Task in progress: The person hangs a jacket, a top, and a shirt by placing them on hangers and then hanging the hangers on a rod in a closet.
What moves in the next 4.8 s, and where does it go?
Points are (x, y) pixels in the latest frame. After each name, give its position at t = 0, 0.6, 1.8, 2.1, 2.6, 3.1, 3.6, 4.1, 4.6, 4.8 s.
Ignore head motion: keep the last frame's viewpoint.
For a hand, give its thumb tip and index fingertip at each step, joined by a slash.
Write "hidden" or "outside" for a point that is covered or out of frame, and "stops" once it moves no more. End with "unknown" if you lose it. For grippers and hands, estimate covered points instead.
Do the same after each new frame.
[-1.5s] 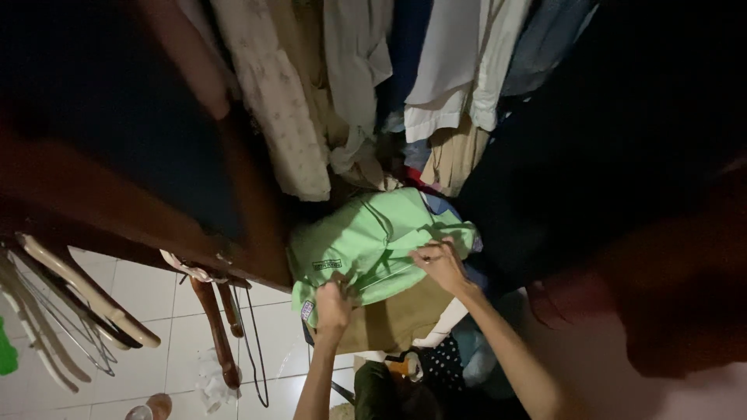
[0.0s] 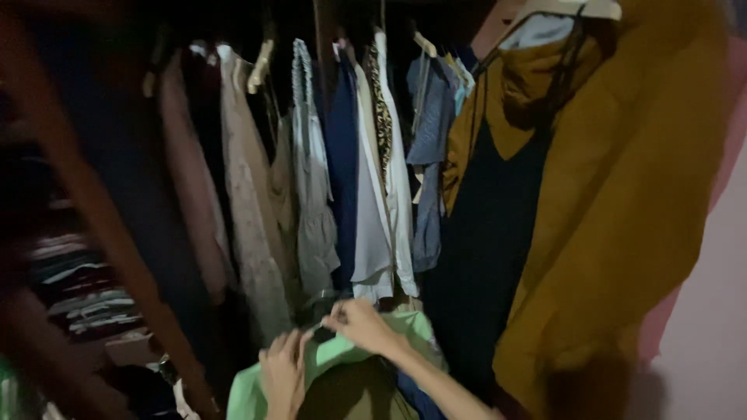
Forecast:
light green shirt: (333, 356) (346, 289) (431, 227) (454, 208) (571, 171) (545, 172) (495, 192) (495, 182) (507, 190) (511, 178)
thin wire hanger: (321, 327) (324, 184) (395, 48) (452, 25) outside outside (490, 72) (503, 67) (525, 87) (519, 78)
white long-sleeved shirt: (397, 175) (397, 175) (397, 175) (397, 175) (397, 175) (397, 175) (397, 175) (389, 138) (400, 144) (415, 124)
left hand: (303, 340)/(301, 336) (288, 210)/(284, 208) (358, 66)/(356, 63) (418, 51)/(414, 44) (468, 44)/(460, 44) (417, 104)/(409, 101) (387, 117)/(380, 106) (401, 98)/(383, 69) (416, 93)/(397, 75) (433, 83)/(408, 56)
right hand: (326, 322)/(334, 322) (387, 222)/(400, 207) (508, 137)/(528, 147) (535, 98)/(548, 118) (675, 4)/(680, 28) (625, 47)/(639, 53) (563, 139)/(572, 125) (577, 143)/(574, 150) (604, 165)/(603, 172) (603, 162)/(606, 169)

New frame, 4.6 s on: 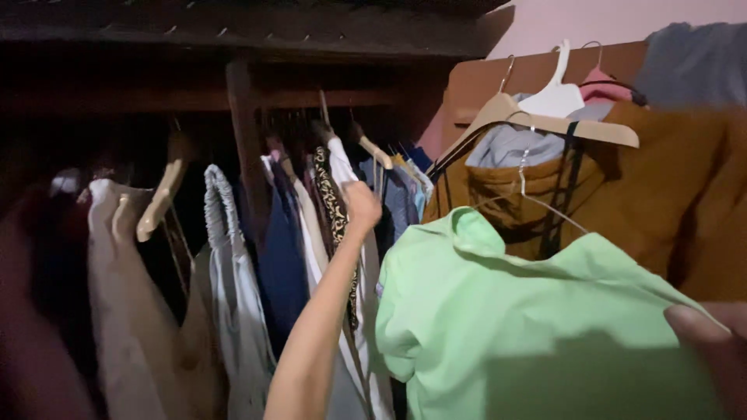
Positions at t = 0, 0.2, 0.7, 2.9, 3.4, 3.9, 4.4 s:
light green shirt: (531, 333) (538, 320) (514, 289) (373, 275) (370, 297) (380, 259) (388, 255)
thin wire hanger: (522, 194) (515, 184) (483, 160) hidden hidden hidden hidden
white long-sleeved shirt: (364, 262) (385, 226) (407, 169) (337, 186) stops
left hand: (373, 192)/(348, 174) (390, 178)/(358, 151) (410, 160)/(398, 166) unknown
right hand: (676, 304)/(664, 306) (682, 305)/(679, 308) (607, 260)/(611, 259) (359, 186)/(367, 175) (355, 267)/(361, 264) (383, 369)/(395, 352) (400, 362)/(405, 358)

